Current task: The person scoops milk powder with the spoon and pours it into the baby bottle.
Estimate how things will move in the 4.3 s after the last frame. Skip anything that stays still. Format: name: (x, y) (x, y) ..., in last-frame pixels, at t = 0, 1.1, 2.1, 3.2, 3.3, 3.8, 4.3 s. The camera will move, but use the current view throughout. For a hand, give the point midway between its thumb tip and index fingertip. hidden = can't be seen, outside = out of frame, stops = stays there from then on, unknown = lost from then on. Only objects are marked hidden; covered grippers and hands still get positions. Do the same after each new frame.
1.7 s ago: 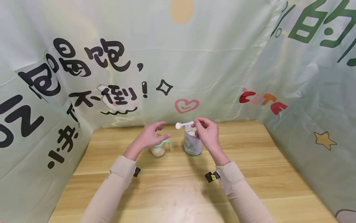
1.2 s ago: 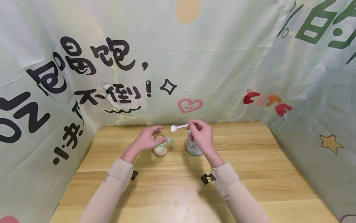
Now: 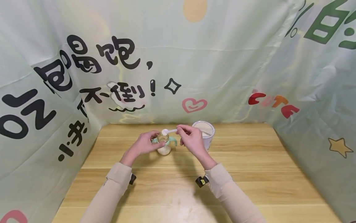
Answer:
small white plastic measuring spoon: (171, 131) (169, 133) (170, 134) (173, 131) (174, 130) (181, 128) (189, 126)
left hand: (166, 139) (165, 139) (165, 139) (166, 138) (166, 137) (173, 131) (180, 130)
right hand: (179, 128) (179, 133) (180, 135) (184, 132) (185, 131) (193, 128) (201, 127)

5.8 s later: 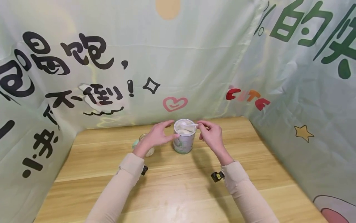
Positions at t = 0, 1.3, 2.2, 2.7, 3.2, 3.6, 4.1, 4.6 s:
right hand: (201, 124) (196, 126) (191, 129) (190, 130) (190, 130) (191, 129) (193, 127) (199, 123)

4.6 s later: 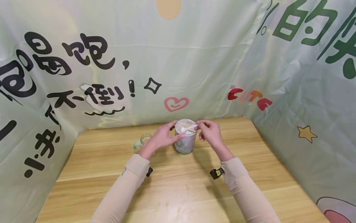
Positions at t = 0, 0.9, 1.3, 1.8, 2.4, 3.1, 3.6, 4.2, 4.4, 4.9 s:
small white plastic measuring spoon: (190, 128) (191, 126) (191, 126) (190, 127) (190, 127) (190, 126) (186, 124) (178, 124) (176, 124) (172, 125)
right hand: (200, 123) (199, 121) (198, 122) (197, 122) (198, 123) (201, 121) (199, 119) (190, 119) (189, 119) (185, 120)

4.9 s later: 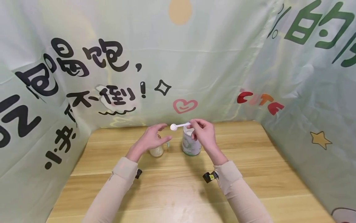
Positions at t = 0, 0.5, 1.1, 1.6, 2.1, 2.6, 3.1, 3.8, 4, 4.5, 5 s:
small white plastic measuring spoon: (180, 126) (175, 127) (169, 130) (165, 132) (163, 133) (162, 135) (162, 136) (161, 136) (162, 134) (166, 132) (174, 130)
left hand: (172, 131) (166, 133) (162, 137) (159, 139) stops
right hand: (193, 121) (187, 123) (179, 126) (174, 129) (173, 132) (172, 135) (172, 136) (173, 136) (174, 135) (179, 131) (186, 127)

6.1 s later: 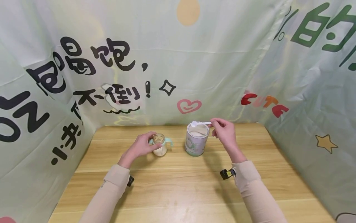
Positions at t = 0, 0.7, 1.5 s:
right hand: (214, 121) (212, 126) (209, 127)

